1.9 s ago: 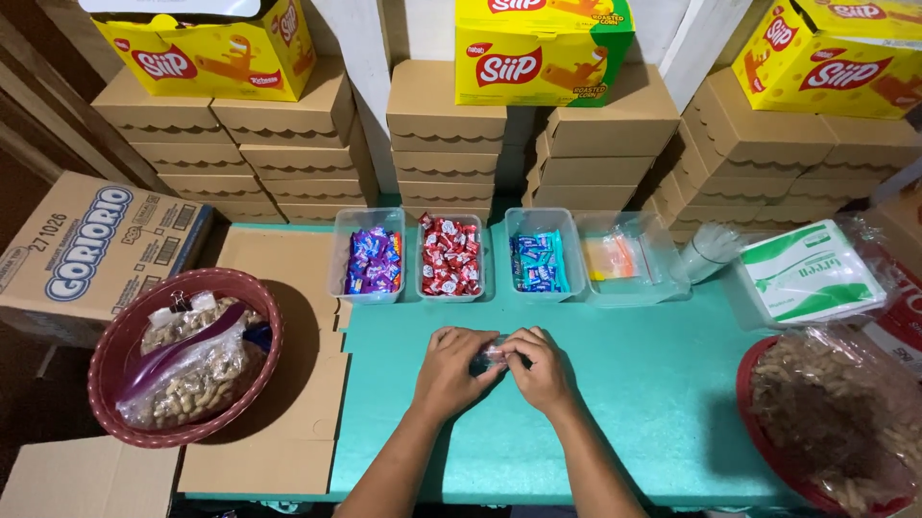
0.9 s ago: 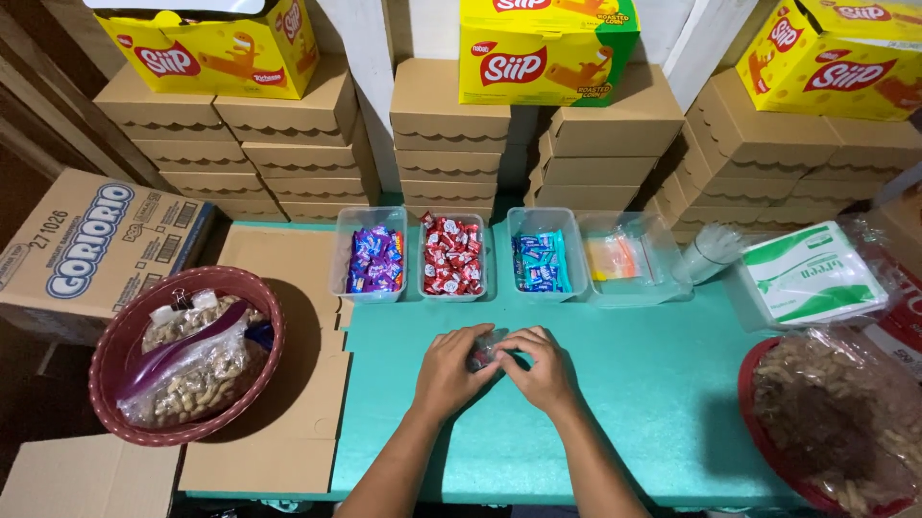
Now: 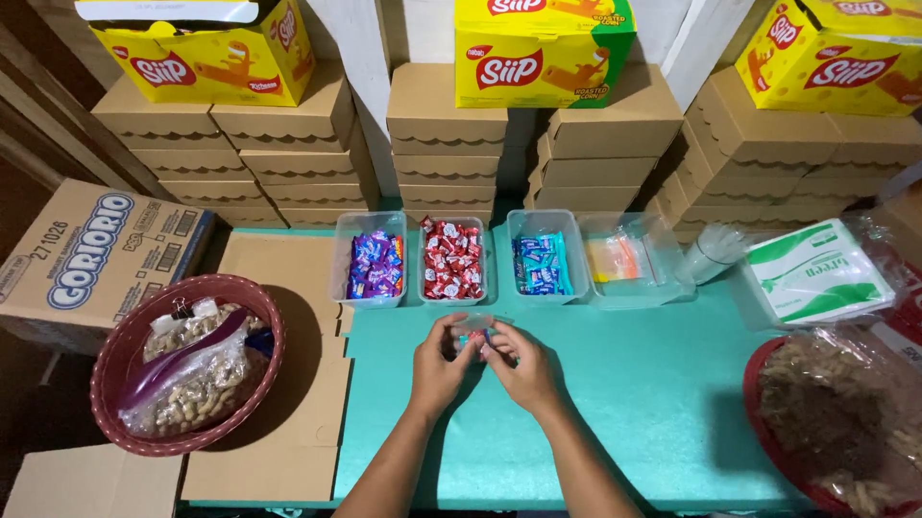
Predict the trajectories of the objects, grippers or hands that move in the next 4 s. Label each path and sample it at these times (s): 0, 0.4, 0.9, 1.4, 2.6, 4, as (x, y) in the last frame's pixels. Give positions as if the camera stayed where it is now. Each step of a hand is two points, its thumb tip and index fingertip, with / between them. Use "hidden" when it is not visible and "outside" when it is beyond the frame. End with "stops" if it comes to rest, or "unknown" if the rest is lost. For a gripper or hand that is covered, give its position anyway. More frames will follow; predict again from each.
small clear plastic bag of wrapped candies: (473, 335) (476, 337) (480, 341) (485, 340) (490, 344) (481, 342)
left hand: (480, 341)/(467, 317) (479, 347)/(469, 316) (483, 353)/(472, 320) (475, 344)/(478, 325) (479, 342)/(484, 337) (474, 351)/(462, 307)
right hand: (485, 349)/(488, 322) (487, 353)/(494, 322) (502, 341)/(492, 332) (495, 341)/(495, 323) (503, 331)/(495, 323) (514, 346)/(500, 341)

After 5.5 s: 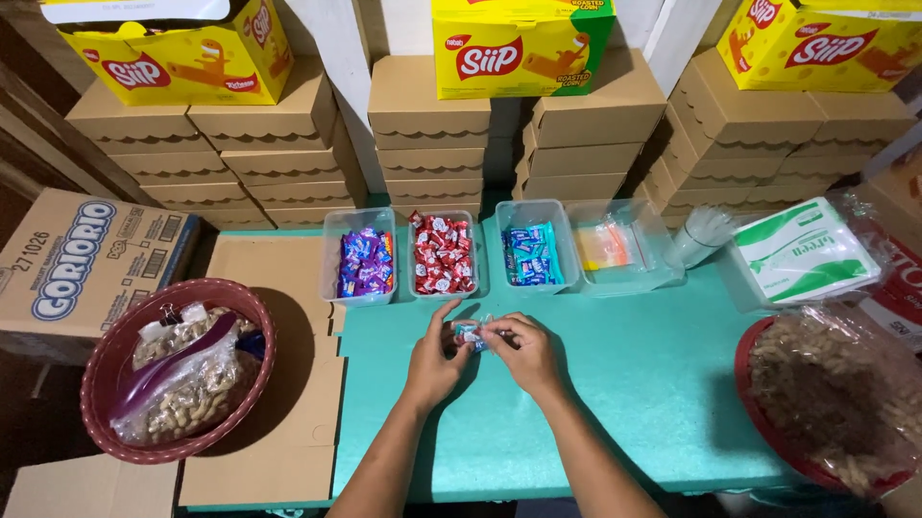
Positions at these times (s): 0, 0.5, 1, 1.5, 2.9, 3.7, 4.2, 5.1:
left hand: (472, 346)/(462, 294) (471, 345)/(458, 296) (469, 343)/(457, 295) (467, 343)/(457, 296) (470, 340)/(461, 303) (469, 338)/(465, 309) (478, 339)/(475, 308) (457, 326)/(456, 305)

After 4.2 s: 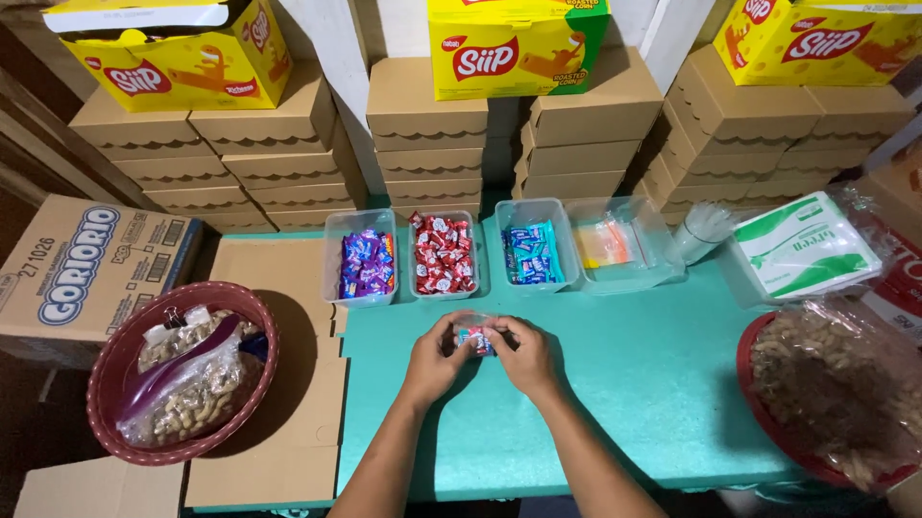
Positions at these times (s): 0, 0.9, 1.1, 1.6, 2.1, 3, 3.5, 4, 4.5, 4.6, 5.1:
small clear plastic bag of wrapped candies: (475, 338) (473, 335) (470, 336) (474, 342) (475, 340) (491, 331) (491, 334) (486, 349) (480, 358) stops
left hand: (478, 339)/(474, 308) (457, 326)/(456, 305) (462, 339)/(460, 307) (466, 336)/(463, 310) (463, 331)/(460, 304) (467, 339)/(479, 325) (472, 345)/(483, 325) (472, 344)/(488, 332) (470, 344)/(479, 320) (472, 346)/(483, 322) (470, 352)/(484, 320)
right hand: (488, 329)/(488, 326) (480, 340)/(484, 334) (483, 338)/(484, 335) (485, 337)/(482, 333) (471, 344)/(480, 331) (478, 344)/(485, 329) (476, 349)/(483, 337) (469, 364)/(482, 359) (482, 331)/(487, 326) (484, 327)/(486, 323) (490, 326)/(488, 327)

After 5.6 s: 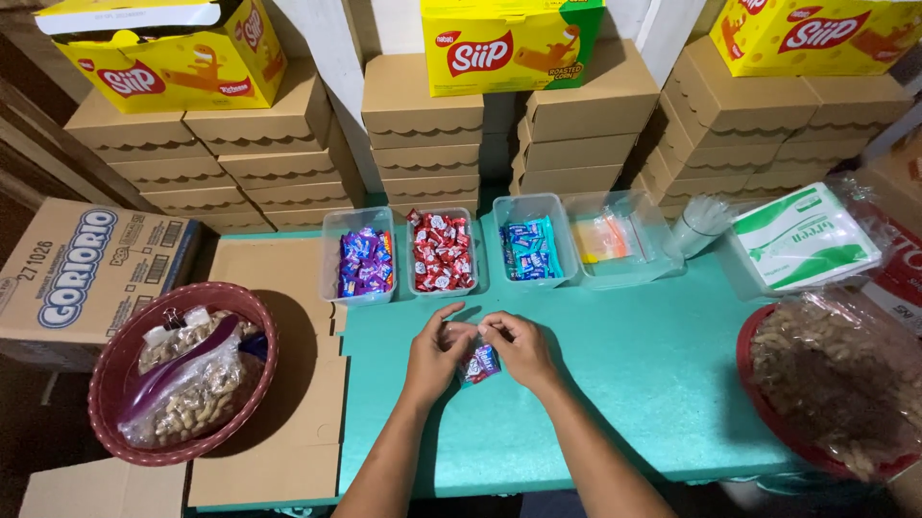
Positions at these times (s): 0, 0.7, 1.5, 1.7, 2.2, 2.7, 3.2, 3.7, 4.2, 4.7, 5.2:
small clear plastic bag of wrapped candies: (478, 360) (480, 360) (487, 348) (486, 348) (492, 345) (481, 355) (493, 346) (485, 345) (487, 351) (494, 341) (485, 337)
left hand: (471, 337)/(466, 303) (471, 337)/(465, 308) (464, 328)/(453, 306) (463, 326)/(451, 306) (464, 326)/(471, 323) (473, 333)/(478, 334) (475, 336)/(474, 318) (467, 330)/(475, 333) (460, 333)/(470, 338) (471, 330)/(474, 319) (461, 326)/(472, 325)
right hand: (484, 329)/(479, 329) (484, 327)/(479, 330) (502, 317)/(499, 320) (502, 316)/(499, 319) (507, 314)/(503, 317) (480, 335)/(478, 321) (496, 326)/(481, 319) (484, 333)/(484, 316) (486, 330)/(486, 324) (508, 306)/(505, 308) (491, 329)/(485, 316)

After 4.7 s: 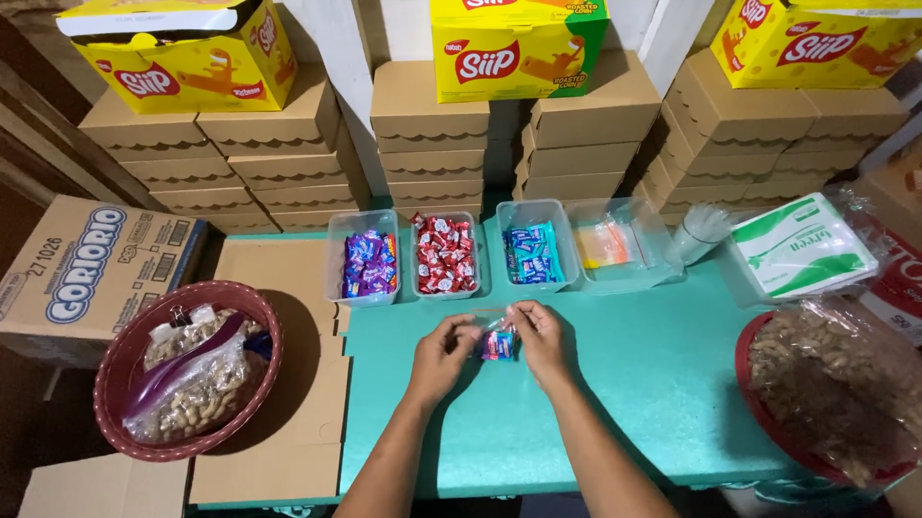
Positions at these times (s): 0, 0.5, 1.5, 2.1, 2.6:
small clear plastic bag of wrapped candies: (496, 341) (487, 337) (481, 326) (479, 324) (481, 317)
left hand: (474, 330)/(476, 319) (464, 326)/(474, 325) (469, 335)/(466, 313) (479, 344)/(468, 312) (468, 333)/(450, 309)
right hand: (510, 308)/(507, 309) (493, 329)/(488, 317) (489, 335)/(493, 312) (485, 335)/(483, 321) (496, 326)/(499, 308)

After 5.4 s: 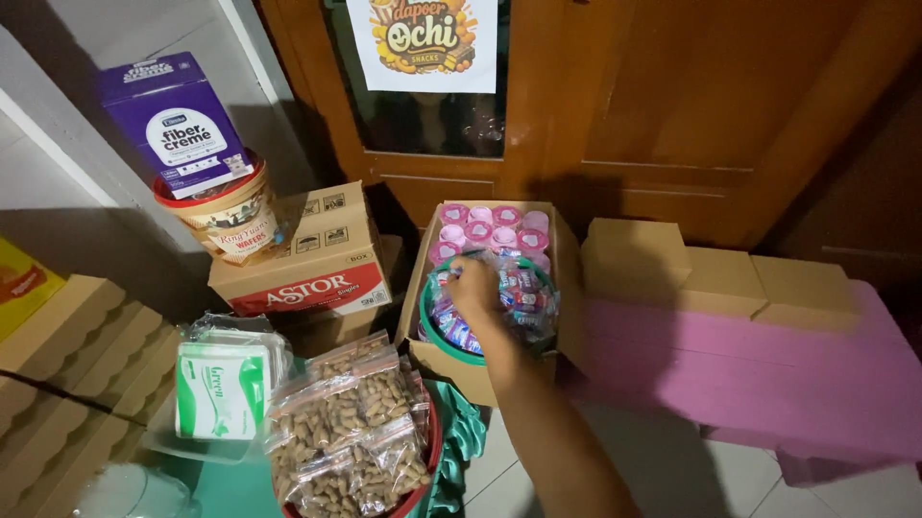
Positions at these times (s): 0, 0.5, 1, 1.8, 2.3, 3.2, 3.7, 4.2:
right hand: (453, 277)/(450, 269) (414, 273)/(416, 263) outside outside outside outside outside outside

